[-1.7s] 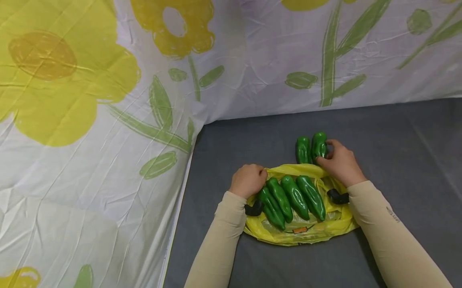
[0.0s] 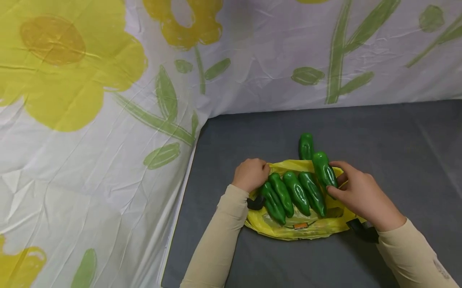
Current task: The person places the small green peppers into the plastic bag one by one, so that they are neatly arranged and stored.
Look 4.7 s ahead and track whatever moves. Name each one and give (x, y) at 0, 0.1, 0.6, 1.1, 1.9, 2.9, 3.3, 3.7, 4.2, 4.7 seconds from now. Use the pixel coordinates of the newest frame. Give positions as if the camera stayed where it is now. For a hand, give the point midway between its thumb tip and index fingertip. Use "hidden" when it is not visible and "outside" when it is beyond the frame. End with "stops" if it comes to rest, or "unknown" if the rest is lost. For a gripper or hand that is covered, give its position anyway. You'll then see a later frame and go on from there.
small green pepper: (325, 172) (325, 175) (328, 185) (327, 188) (326, 192) stops
right hand: (322, 176) (322, 179) (326, 191) (326, 193) (324, 182) (306, 150) (302, 148) (302, 149) (303, 150) (300, 159)

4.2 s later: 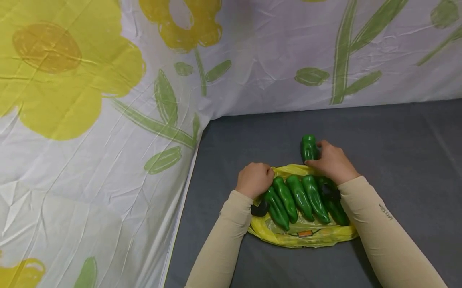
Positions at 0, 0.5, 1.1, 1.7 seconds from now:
right hand: (307, 152) (304, 162) (306, 150) (309, 159)

